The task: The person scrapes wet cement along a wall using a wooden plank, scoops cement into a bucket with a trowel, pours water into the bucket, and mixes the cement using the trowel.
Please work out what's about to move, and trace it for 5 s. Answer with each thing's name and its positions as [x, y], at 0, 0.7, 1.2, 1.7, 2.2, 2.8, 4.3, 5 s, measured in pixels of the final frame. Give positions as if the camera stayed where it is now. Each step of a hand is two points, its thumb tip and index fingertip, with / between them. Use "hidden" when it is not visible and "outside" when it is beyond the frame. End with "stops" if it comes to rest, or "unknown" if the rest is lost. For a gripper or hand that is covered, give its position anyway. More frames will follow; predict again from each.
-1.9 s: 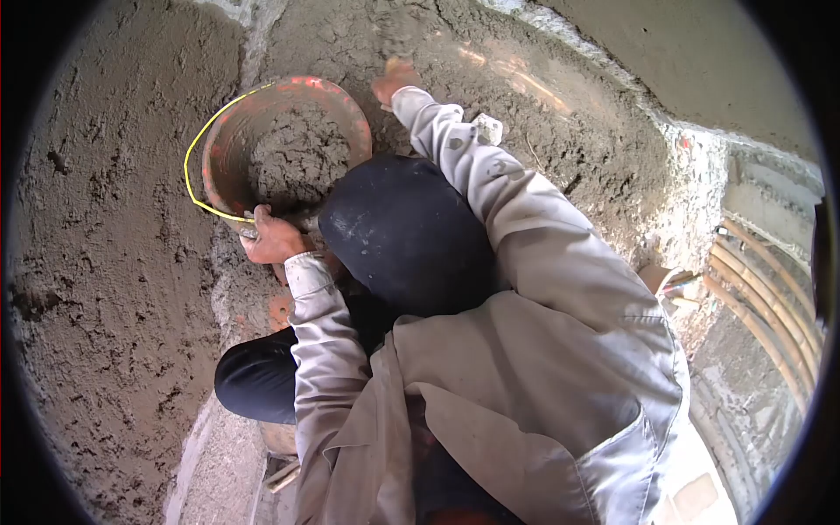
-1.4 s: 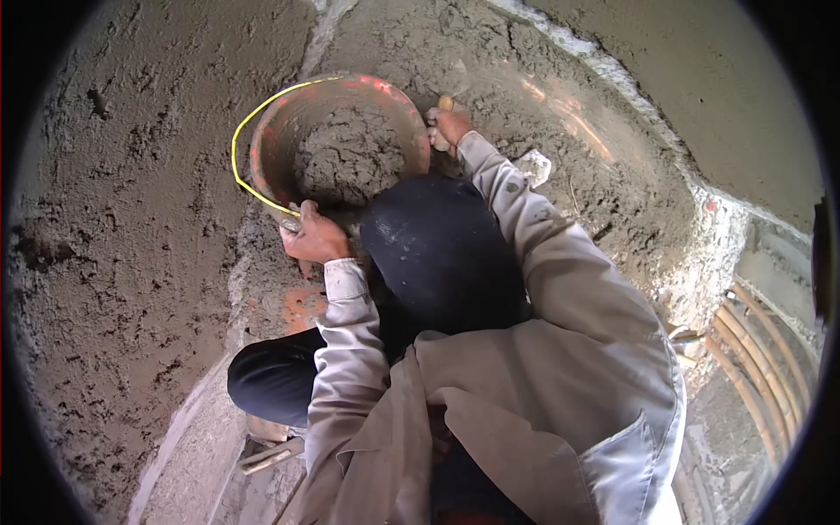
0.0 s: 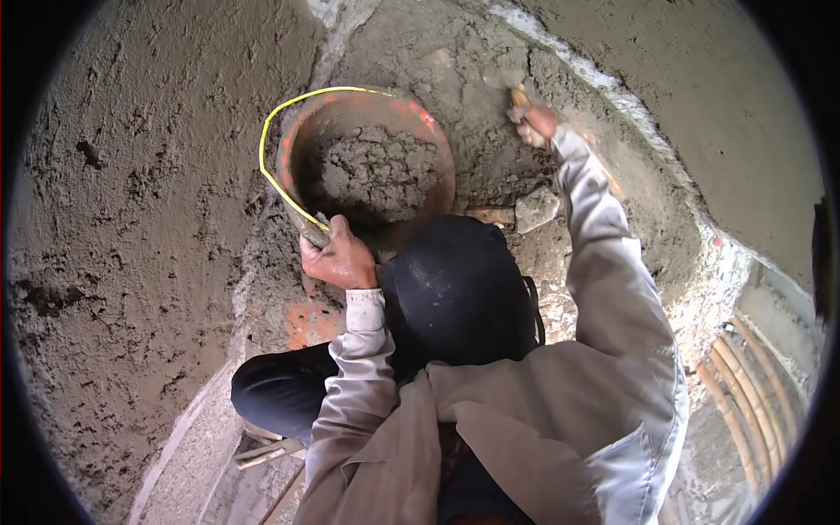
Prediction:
cement-stained bucket with yellow handle: [366, 168] [373, 169] [362, 174] [356, 179] [346, 181] [340, 195] [336, 190] [340, 196]
trowel with wooden handle: [514, 84] [425, 130] [540, 98] [498, 95] [434, 34] [457, 106] [403, 62] [390, 112]
left hand: [335, 219]/[333, 232] [332, 210]/[325, 211] [326, 224]/[320, 227] [318, 233]/[316, 241] [315, 238]/[309, 240] [312, 244]/[307, 249] stops
right hand: [514, 115]/[514, 108] [465, 175]/[471, 141] [509, 103]/[534, 109] [473, 115]/[481, 115] [423, 52]/[424, 52] [453, 159]/[457, 146] [400, 81]/[407, 81] [424, 166]/[429, 132]

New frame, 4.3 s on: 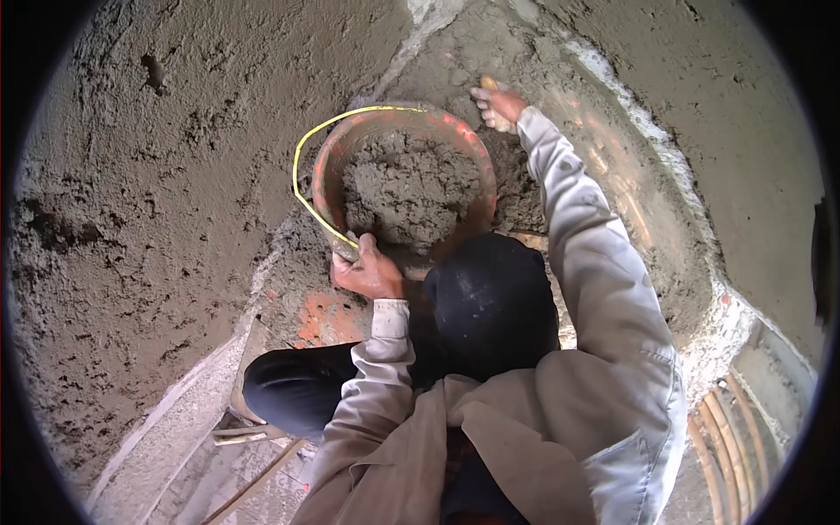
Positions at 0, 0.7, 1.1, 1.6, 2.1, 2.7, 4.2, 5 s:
cement-stained bucket with yellow handle: [404, 186] [408, 197] [409, 193] [407, 184] [405, 185] [407, 209] [399, 206] [389, 197]
trowel with wooden handle: [483, 76] [478, 124] [545, 86] [508, 85] [474, 46] [520, 140] [499, 115] [446, 107]
left hand: [364, 236]/[359, 240] [365, 239]/[359, 238] [363, 236]/[358, 239] [365, 235]/[358, 236] [363, 236]/[356, 238] [368, 255]/[362, 258] [364, 254]/[361, 261] [363, 251]/[356, 253]
right hand: [476, 93]/[482, 95] [501, 183]/[508, 151] [517, 115]/[541, 98] [491, 88]/[494, 91] [457, 57]/[456, 57] [518, 188]/[525, 164] [508, 163]/[509, 142] [465, 119]/[467, 116]

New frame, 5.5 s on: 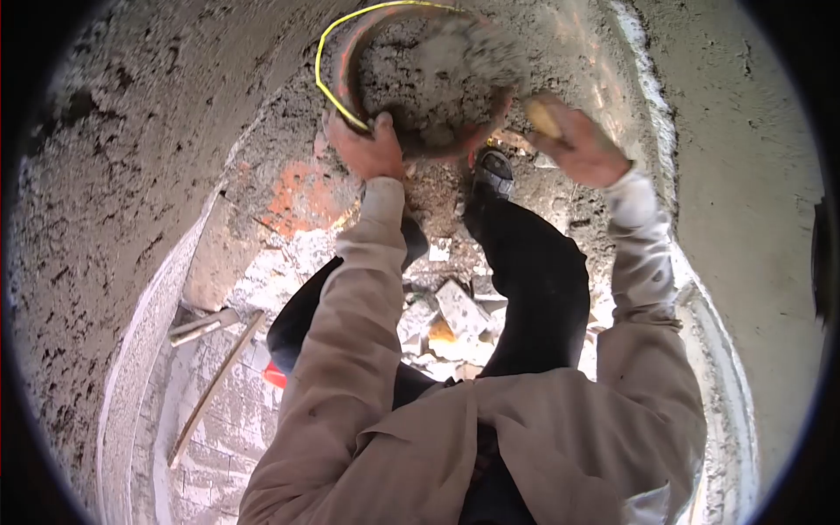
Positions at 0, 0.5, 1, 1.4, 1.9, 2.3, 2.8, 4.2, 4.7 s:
cement-stained bucket with yellow handle: [423, 79] [420, 77] [391, 208] [411, 204] [420, 211] [449, 188] stops
trowel with wooden handle: [499, 76] [423, 261] stops
left hand: [377, 117]/[337, 109] [472, 114]/[453, 131] [421, 316]/[408, 312] [421, 301]/[408, 292] [456, 323]/[433, 313] [466, 265]/[452, 264] [321, 346]/[315, 317] [385, 476]/[396, 469] [363, 453]/[367, 449]
right hand: [526, 135]/[522, 108] [557, 265]/[582, 228] [614, 391]/[617, 385] [589, 399]/[591, 387] [587, 403]/[588, 389] [596, 392]/[597, 382] [617, 383]/[617, 366] [251, 435]/[251, 428] [299, 391]/[298, 390]

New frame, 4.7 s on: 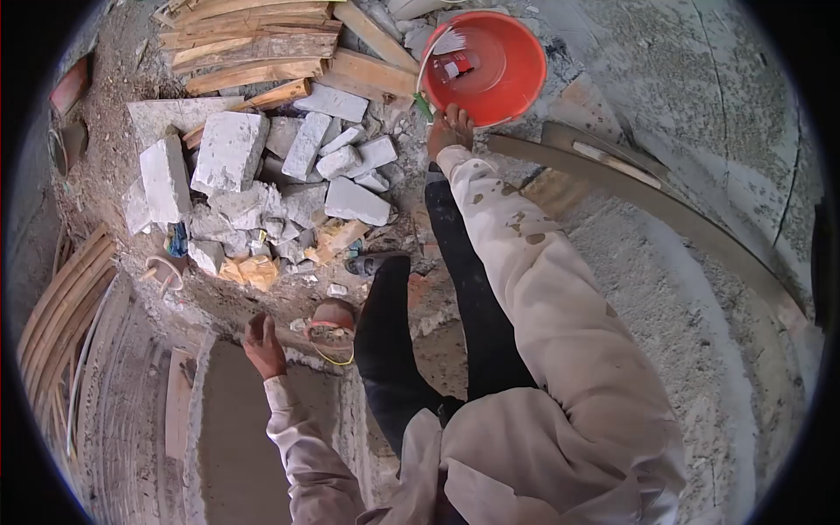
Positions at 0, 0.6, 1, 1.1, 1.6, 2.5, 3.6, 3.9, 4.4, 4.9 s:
red plastic bucket with green handle grip: [482, 68] [417, 160] [317, 331] [305, 347] [305, 407] [341, 432] [323, 402] [322, 401] [317, 400] [294, 357]
left hand: [272, 324]/[269, 318] [319, 370]/[317, 364] [314, 389]/[312, 372] [322, 388]/[314, 380] [344, 457]/[336, 454] [380, 458]/[382, 450] [476, 425]/[479, 416] [478, 420]/[480, 413] [466, 427]/[469, 419] [451, 430]/[455, 424]
right hand: [435, 126]/[441, 112] [388, 242]/[396, 229] [324, 436]/[316, 425] [322, 459]/[307, 446] [389, 449]/[347, 440] [339, 475]/[331, 468] [317, 425]/[310, 420] [317, 423]/[308, 419] [312, 421]/[303, 417] [282, 371]/[283, 371]

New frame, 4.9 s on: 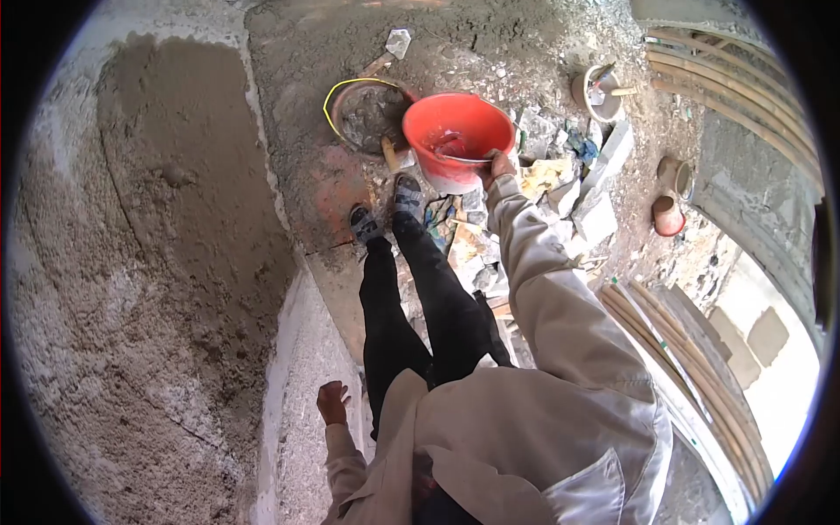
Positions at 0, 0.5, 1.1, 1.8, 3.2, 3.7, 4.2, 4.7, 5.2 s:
trowel with wooden handle: [386, 139] [386, 139] [384, 132] [381, 127] [384, 130] [372, 134] [379, 120] [397, 125] [383, 100]
red plastic bucket with green handle grip: [458, 138] [471, 70] [461, 60] stops
left hand: [334, 384]/[335, 382] [336, 295]/[334, 293] [340, 235]/[339, 236] [362, 210]/[365, 211] [359, 200]/[363, 202] [362, 196]/[366, 199] [363, 198]/[366, 200] [358, 196]/[362, 198] [356, 198]/[359, 199]
right hand: [488, 151]/[487, 153] [492, 89]/[489, 88] [381, 154]/[392, 142] [381, 140]/[377, 130] [399, 147]/[386, 136] [372, 135]/[374, 135] [382, 127]/[386, 116] [393, 142]/[396, 142] [389, 109]/[383, 103]

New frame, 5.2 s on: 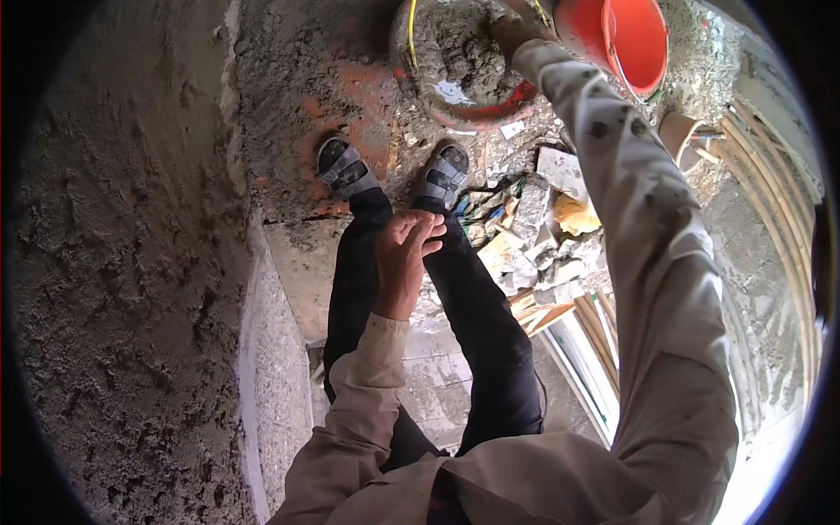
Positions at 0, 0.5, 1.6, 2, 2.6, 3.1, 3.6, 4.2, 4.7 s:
trowel with wooden handle: [496, 26] [544, 62] [538, 8] [532, 37] [558, 81] [463, 92] [534, 75] [504, 75] [481, 54]
left hand: [430, 216]/[431, 215] [433, 219]/[435, 217] [432, 216]/[433, 215] [426, 218]/[431, 218] [432, 207]/[435, 209] [453, 200]/[454, 202] [468, 198]/[469, 200] [450, 205]/[451, 205] [444, 209]/[447, 210]
right hand: [515, 50]/[503, 34] [548, 113]/[540, 80] [555, 43]/[539, 23] [568, 83]/[549, 63] [556, 131]/[549, 109] [456, 113]/[450, 107] [555, 97]/[546, 93] [539, 121]/[523, 92] [505, 83]/[497, 64]

